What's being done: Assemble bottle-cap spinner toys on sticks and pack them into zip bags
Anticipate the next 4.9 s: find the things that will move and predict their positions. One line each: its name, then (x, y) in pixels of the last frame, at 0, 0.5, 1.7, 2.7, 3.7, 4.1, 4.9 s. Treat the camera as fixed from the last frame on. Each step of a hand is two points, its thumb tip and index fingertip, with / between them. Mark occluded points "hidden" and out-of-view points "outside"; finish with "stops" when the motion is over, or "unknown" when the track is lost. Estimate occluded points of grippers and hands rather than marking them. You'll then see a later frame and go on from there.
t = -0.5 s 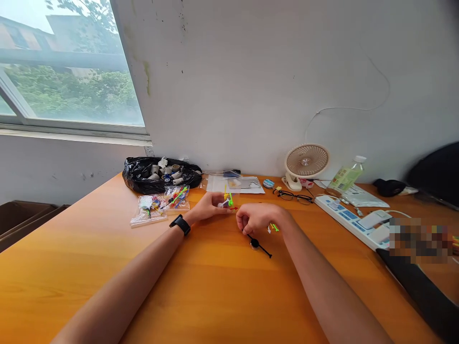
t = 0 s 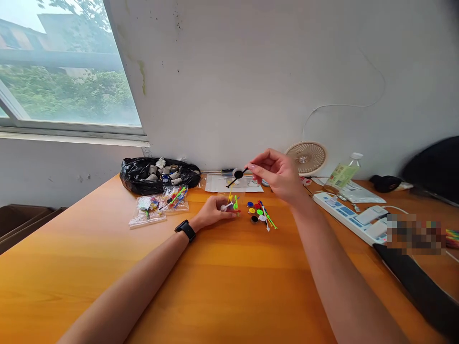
clear zip bag: (229, 207) (231, 208) (230, 208) (225, 206) (233, 195) (231, 187) (230, 192)
green and yellow spinner pair: (234, 203) (236, 203) (238, 207) (234, 207) (243, 194) (239, 187) (238, 195)
assembled black spinner: (238, 174) (229, 190) (231, 200) (221, 208) (227, 198) (225, 191) (225, 197)
left hand: (239, 215)/(235, 207) (240, 217)/(236, 210) (235, 199)/(236, 190) (224, 196)/(225, 191) (210, 162)/(214, 161) (221, 166)/(220, 159) (220, 170)/(219, 170)
right hand: (247, 167)/(253, 167) (232, 184)/(231, 186) (241, 188)/(237, 180) (232, 193)/(232, 187) (255, 164)/(253, 166) (247, 164)/(247, 158) (242, 173)/(246, 175)

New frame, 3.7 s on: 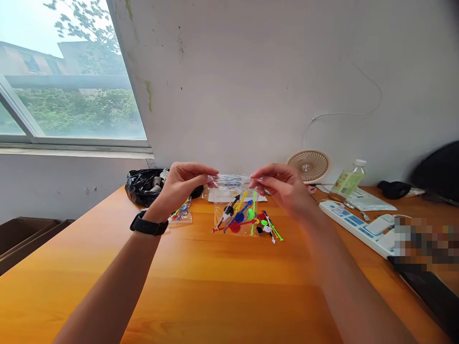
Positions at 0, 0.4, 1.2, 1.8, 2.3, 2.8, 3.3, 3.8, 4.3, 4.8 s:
clear zip bag: (235, 206) (232, 197) (232, 203) (233, 202) (234, 199) (232, 198) (233, 197) (230, 191) (232, 196) (229, 204)
green and yellow spinner pair: (245, 205) (241, 198) (240, 206) (242, 207) (243, 202) (241, 201) (242, 200) (239, 192) (242, 196) (241, 206)
assembled black spinner: (229, 210) (227, 203) (227, 209) (228, 208) (229, 203) (226, 201) (227, 200) (225, 194) (226, 197) (226, 205)
left hand: (211, 175)/(216, 173) (223, 178)/(221, 170) (221, 181)/(221, 181) (218, 179)/(223, 181) (219, 179)/(221, 175) (223, 179)/(223, 175) (218, 179)/(220, 175) (223, 177)/(223, 177) (219, 177)/(218, 176) (235, 188)/(238, 186)
right hand: (256, 176)/(253, 177) (248, 176)/(247, 169) (243, 184)/(248, 185) (252, 178)/(249, 179) (258, 174)/(251, 174) (246, 179)/(245, 175) (256, 177)/(254, 175) (248, 176)/(247, 175) (254, 173)/(252, 176) (238, 189)/(238, 191)

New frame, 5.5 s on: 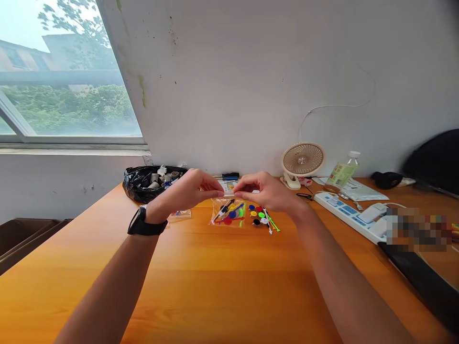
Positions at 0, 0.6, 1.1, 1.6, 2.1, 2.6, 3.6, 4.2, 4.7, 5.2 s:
clear zip bag: (229, 210) (221, 201) (185, 200) stops
assembled black spinner: (224, 208) (215, 204) hidden hidden hidden hidden hidden hidden hidden hidden
white cap: (264, 221) (264, 221) (264, 221) (264, 221) (246, 229) (242, 246) (233, 242) (231, 237) (232, 240) (231, 242)
white stick: (268, 223) (268, 223) (268, 223) (260, 227) (254, 230) (256, 228) (228, 237) (235, 236) (232, 239) hidden
green cap: (261, 215) (261, 215) (261, 215) (261, 215) (241, 223) stops
green stick: (273, 222) (273, 222) (273, 222) (267, 228) (259, 228) (264, 235) hidden hidden hidden hidden
black cap: (256, 222) (256, 222) (256, 222) (256, 222) (239, 226) (234, 226) stops
left hand: (224, 194)/(222, 198) (212, 193)/(209, 196) (185, 203)/(185, 198) (223, 219)/(227, 210) (248, 233)/(251, 228) (245, 250)/(240, 244) (241, 244)/(242, 237) (239, 242)/(240, 234) (237, 242)/(239, 237) (238, 244)/(240, 241)
right hand: (234, 196)/(235, 199) (240, 191)/(239, 194) (266, 201)/(267, 202) (257, 226)/(263, 220) (260, 225)/(259, 222) (256, 228)/(259, 228) (240, 235)/(241, 238) (241, 239)/(236, 237) (243, 240)/(233, 237) (247, 232)/(242, 229)

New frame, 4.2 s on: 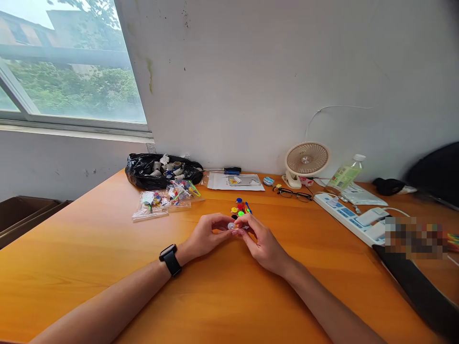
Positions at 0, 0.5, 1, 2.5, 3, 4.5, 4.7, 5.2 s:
white cap: (232, 226) (233, 230) (230, 232) (210, 211) stops
white stick: (235, 226) (232, 229) hidden (208, 211) stops
green cap: (241, 214) (241, 214) (241, 214) (245, 214) (232, 234) (231, 228) (229, 228) (218, 221)
green stick: hidden hidden hidden hidden (241, 215) (239, 227) (237, 227) (228, 223)
left hand: (238, 233)/(239, 226) (236, 233)/(238, 229) (236, 235)/(238, 233) (236, 240)/(242, 223) (237, 240)/(238, 235) (234, 233)/(236, 228) (232, 233)/(234, 228) (222, 223)/(228, 224)
right hand: (240, 231)/(235, 228) (241, 232)/(232, 228) (246, 225)/(241, 222) (247, 220)/(241, 211) (247, 221)/(236, 215) (250, 219)/(247, 218) (261, 213)/(258, 214) (259, 217)/(256, 219)

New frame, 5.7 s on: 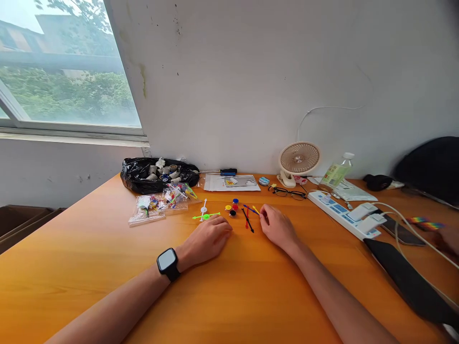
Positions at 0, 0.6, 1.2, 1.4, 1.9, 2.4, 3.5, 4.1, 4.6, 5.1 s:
yellow cap: (228, 207) (228, 207) (213, 230) (215, 229) (221, 228) (228, 226) hidden hidden hidden (208, 217)
yellow stick: (256, 209) (235, 209) (233, 212) (234, 209) (231, 212) (226, 227) (230, 220) (218, 210) (210, 213) (210, 213)
black cap: (232, 213) (232, 213) (232, 213) (232, 213) (232, 213) (232, 213) (232, 213) (232, 213) (232, 213) (232, 230)
black stick: (248, 221) (248, 221) (248, 221) (248, 221) (248, 221) hidden (248, 221) (246, 216) (242, 215) (238, 222)
left hand: (227, 232)/(235, 232) (227, 232)/(228, 216) (226, 229)/(223, 226) (224, 227)/(215, 230) (231, 225)/(228, 227) (235, 234)/(234, 223) (227, 226)/(228, 224) (219, 219)/(225, 218) (229, 238)/(234, 223) (230, 235)/(231, 219)
right hand: (263, 214)/(260, 216) (246, 217)/(233, 214) (245, 217)/(239, 215) (243, 215)/(240, 211) (245, 214)/(244, 213) (237, 224)/(238, 222) (247, 216)/(245, 217) (257, 219)/(255, 222) (254, 214)/(252, 219) (249, 216)/(243, 220)

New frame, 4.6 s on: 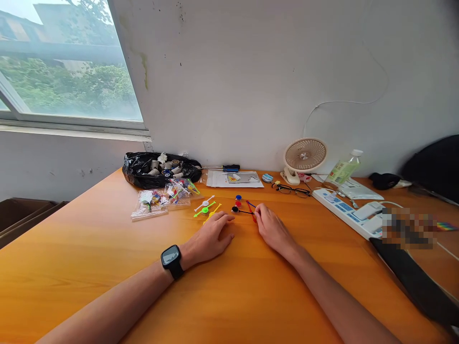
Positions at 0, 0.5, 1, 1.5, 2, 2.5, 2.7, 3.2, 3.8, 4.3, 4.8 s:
black cap: (235, 208) (236, 227) (235, 230) (233, 226) (235, 232) (224, 223) (220, 220) (212, 213) hidden hidden hidden
black stick: (246, 212) (242, 219) (231, 228) (225, 228) (238, 234) (237, 228) (228, 213) (223, 210) stops
red cap: (238, 203) (238, 203) (238, 203) (238, 203) (238, 203) (238, 203) (238, 203) (230, 227) (227, 221) (228, 221) (233, 225)
red stick: (252, 210) hidden hidden hidden (251, 206) (247, 209) (247, 208) (241, 230) (246, 221) (238, 217) (232, 225)
left hand: (232, 235)/(237, 221) (233, 233)/(234, 217) (238, 237)/(235, 232) (239, 234)/(239, 226) (239, 236)/(240, 233) (233, 230)/(235, 230) (229, 224)/(232, 223) (234, 232)/(234, 230) (234, 226)/(232, 221) (238, 231)/(235, 220) (240, 234)/(239, 225)
right hand: (257, 212)/(255, 216) (252, 214)/(246, 218) (241, 226)/(242, 224) (239, 227)/(239, 227) (250, 216)/(248, 215) (254, 216)/(252, 218) (254, 215)/(249, 215) (247, 223)/(243, 226) (253, 220)/(254, 224) (242, 221)/(241, 226) (239, 229)/(243, 241)

